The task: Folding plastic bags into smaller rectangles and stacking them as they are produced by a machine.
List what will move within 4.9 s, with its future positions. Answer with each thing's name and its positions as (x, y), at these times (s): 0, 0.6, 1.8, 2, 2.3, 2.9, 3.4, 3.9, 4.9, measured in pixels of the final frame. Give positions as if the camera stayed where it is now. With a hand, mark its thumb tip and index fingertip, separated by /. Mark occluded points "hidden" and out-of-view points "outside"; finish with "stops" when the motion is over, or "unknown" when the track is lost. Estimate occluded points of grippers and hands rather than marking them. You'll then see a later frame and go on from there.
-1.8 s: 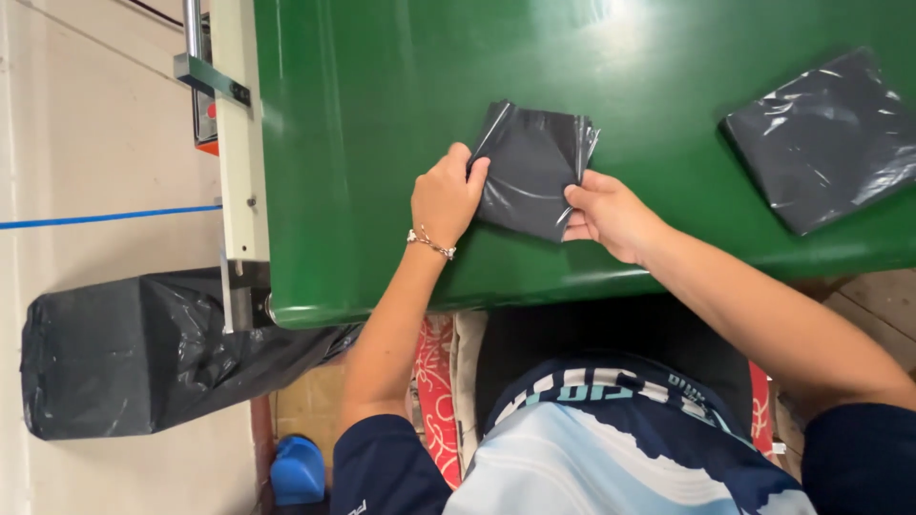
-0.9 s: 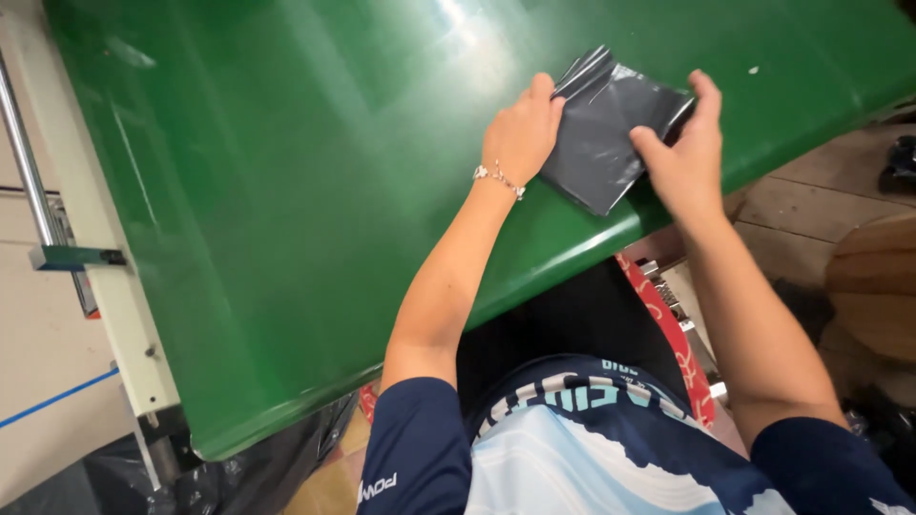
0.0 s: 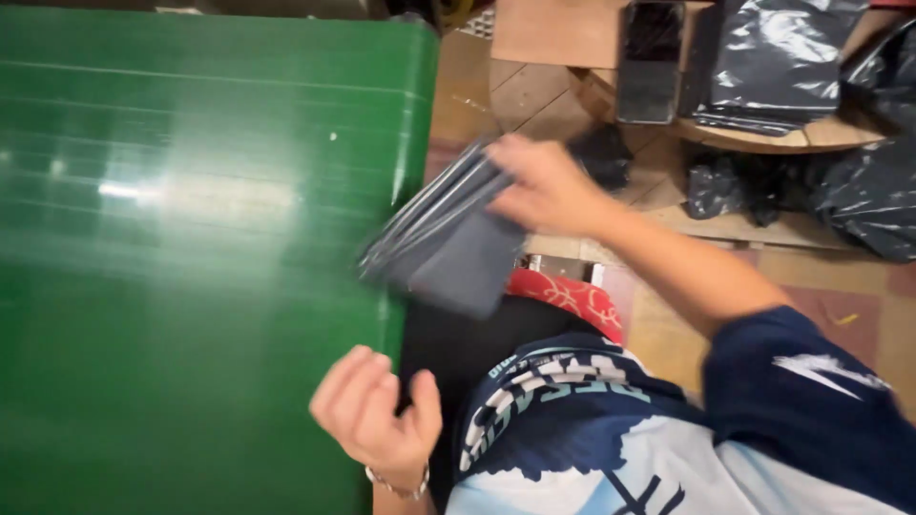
black plastic bag: (451, 236) (805, 40) (675, 68) hidden hidden hidden hidden hidden hidden
black plastic bag: (437, 229) (798, 55) hidden hidden hidden hidden hidden hidden hidden
left hand: (423, 372)/(388, 383) (455, 364)/(448, 354) (488, 325)/(482, 317) (477, 338)/(469, 332) (443, 380)/(434, 376) (363, 481)/(362, 476) outside (345, 481)/(345, 478) (264, 290)/(218, 277)
right hand: (481, 195)/(493, 191) (833, 33)/(847, 17) unknown

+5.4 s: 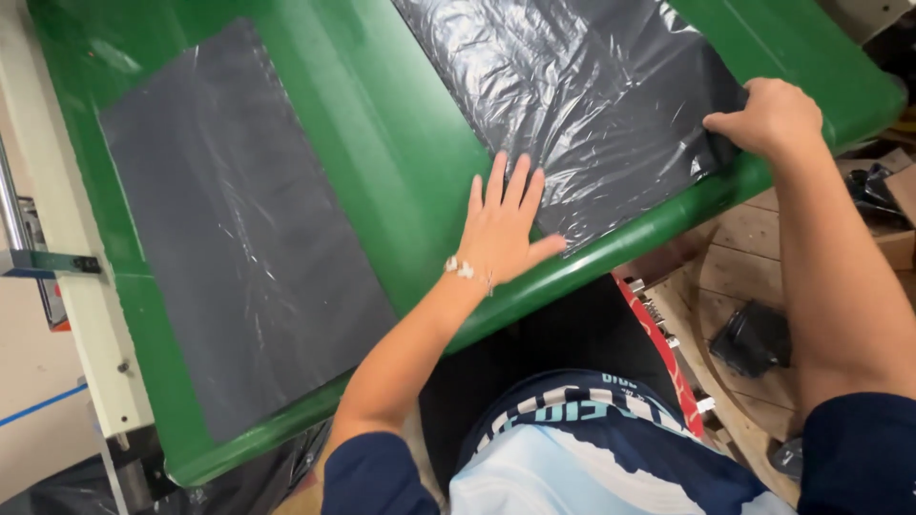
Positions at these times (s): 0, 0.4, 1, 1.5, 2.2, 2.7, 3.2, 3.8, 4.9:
black plastic bag: (580, 93) (576, 72) (530, 144) (520, 105) (526, 113) (526, 139) (531, 145) (523, 151) (584, 153)
left hand: (565, 240)/(540, 172) (564, 210)/(557, 198) (453, 237)/(450, 244) (427, 165)/(410, 153) (549, 135)/(522, 93) (359, 104)/(425, 111) (457, 148)/(432, 118) (493, 200)/(447, 144) (529, 150)/(511, 157)
right hand: (709, 118)/(751, 89) (745, 43)/outside (706, 158)/(697, 146) (583, 16)/(598, 13) (556, 29)/outside (627, 107)/(613, 106) (605, 149)/(587, 117) (546, 155)/(563, 94) (611, 184)/(601, 175)

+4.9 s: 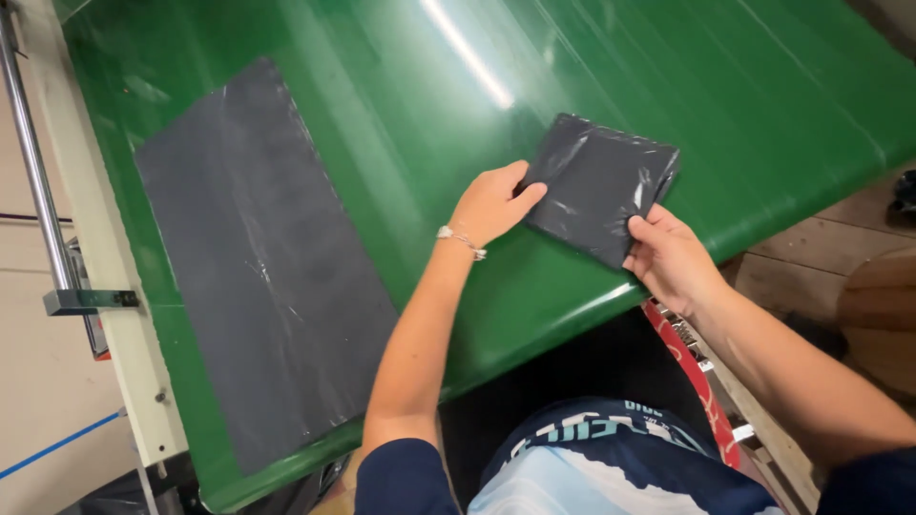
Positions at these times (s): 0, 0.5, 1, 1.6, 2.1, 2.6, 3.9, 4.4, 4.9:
black plastic bag: (601, 186) (613, 167) (597, 173) (584, 182) stops
black plastic bag: (261, 269) (261, 269) (261, 269) (281, 314) (282, 310) (304, 308) (358, 213) (351, 267) (350, 265)
left hand: (543, 187)/(526, 192) (554, 175)/(538, 167) (476, 334)/(431, 282) (429, 387)/(363, 351) (360, 362)/(355, 337) (292, 465)/(285, 461) (249, 253)/(215, 241) (167, 309)/(243, 285) (304, 362)/(273, 345)
right hand: (630, 221)/(619, 211) (555, 211)/(559, 180) (523, 228)/(526, 164) (382, 303)/(368, 292) (358, 338)/(321, 345) (417, 376)/(409, 365) (344, 139)/(342, 107) (362, 225)/(351, 233) (424, 260)/(406, 261)

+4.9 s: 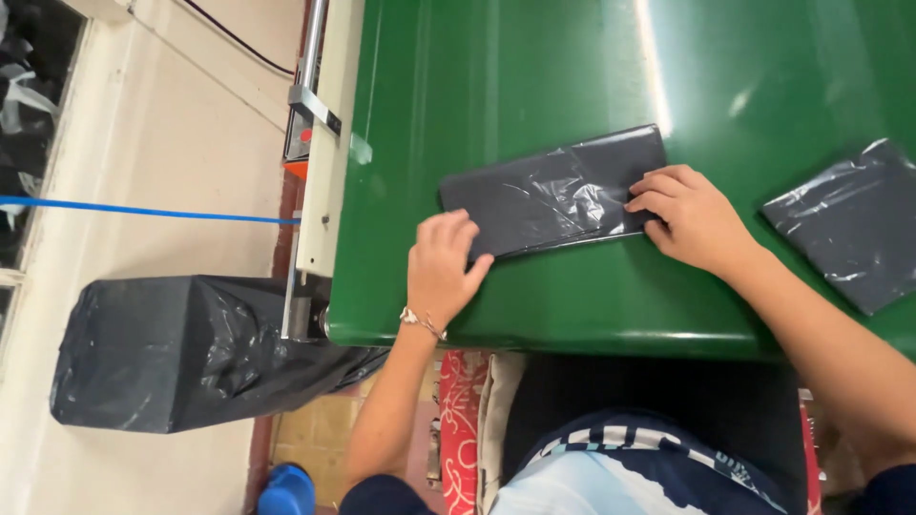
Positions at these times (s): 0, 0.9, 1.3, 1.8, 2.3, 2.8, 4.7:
black plastic bag: (850, 225) (850, 225) (850, 225) (863, 236) (853, 239) outside hidden
black plastic bag: (555, 193) (610, 208) (627, 213) (895, 222) (881, 231) outside hidden
left hand: (486, 256)/(470, 225) (568, 183)/(551, 194) (600, 187)/(597, 174) (846, 180)/(822, 166) (886, 194)/(861, 178) outside (797, 445)/(802, 437)
right hand: (651, 220)/(636, 211) (638, 242)/(633, 221) (666, 258)/(690, 226) outside outside outside outside

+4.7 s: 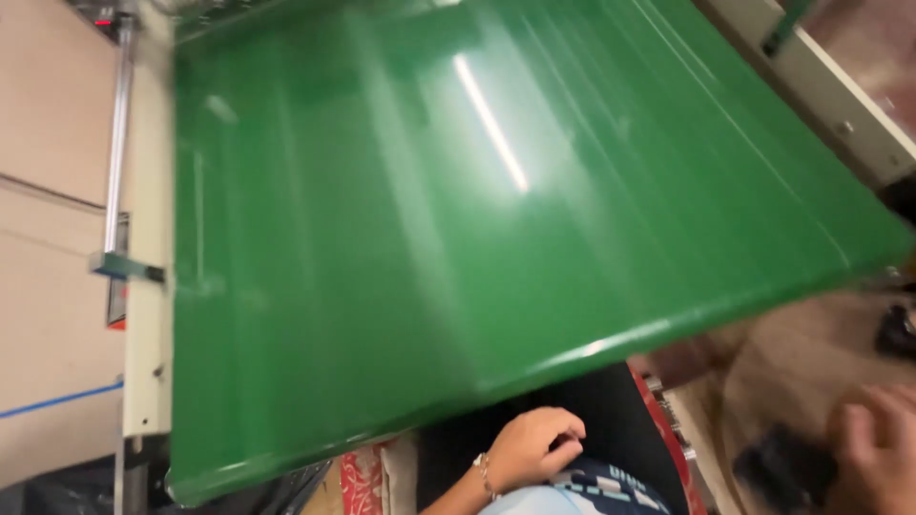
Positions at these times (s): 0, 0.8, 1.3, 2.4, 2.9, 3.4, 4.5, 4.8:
black plastic bag: hidden hidden (461, 18) (593, 175) (603, 193) (579, 237) (573, 201) (576, 233)
left hand: (577, 447)/(581, 437) (415, 402)/(408, 394) (447, 407)/(441, 402) (639, 362)/(611, 314) (559, 327)/(554, 316) (488, 272)/(487, 272) (577, 252)/(570, 217) (464, 181)/(519, 183)
right hand: (847, 414)/(842, 440) (468, 305)/(459, 285) (598, 313)/(599, 293) (748, 238)/(788, 224) (785, 245)/(770, 234) (727, 263)/(725, 253) (623, 142)/(628, 120) (655, 183)/(648, 183)

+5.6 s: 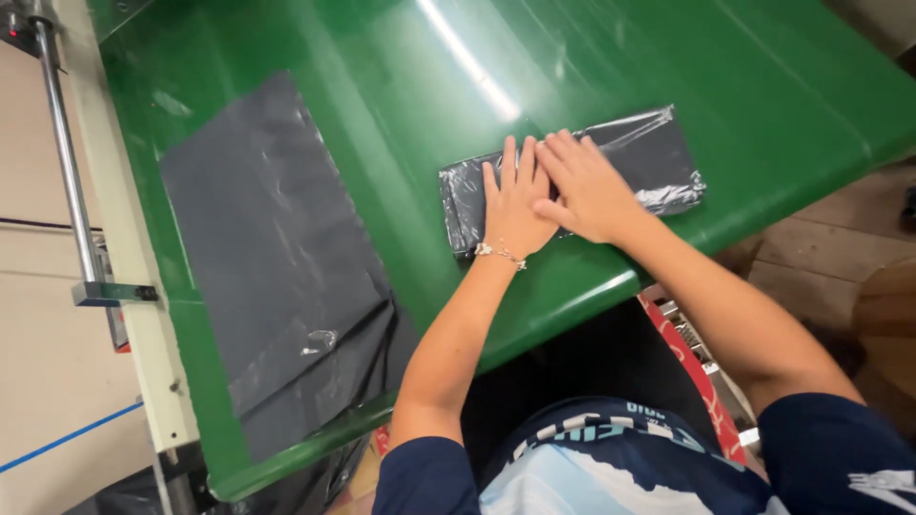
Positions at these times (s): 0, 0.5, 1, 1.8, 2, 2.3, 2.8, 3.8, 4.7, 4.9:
black plastic bag: (572, 179) (562, 180) (591, 192) (588, 181) stops
black plastic bag: (283, 265) (283, 265) (283, 265) (292, 301) (303, 298) (279, 298) (273, 296) (280, 291) (325, 262) (337, 246)
left hand: (568, 200)/(545, 150) (482, 248)/(479, 239) (540, 160)/(551, 213) (388, 273)/(348, 275) (336, 317)/(297, 310) (326, 349)/(306, 347) (347, 381)/(295, 363) (367, 387)/(324, 350) (208, 297)/(198, 294) (220, 263)/(213, 265)
right hand: (528, 211)/(536, 147) (583, 208)/(585, 153) (596, 251)/(595, 269) (530, 308)/(525, 266) (433, 312)/(416, 276) (396, 281)/(393, 271) (361, 287)/(371, 281) (337, 307)/(330, 318) (410, 206)/(364, 194) (347, 191)/(349, 177)

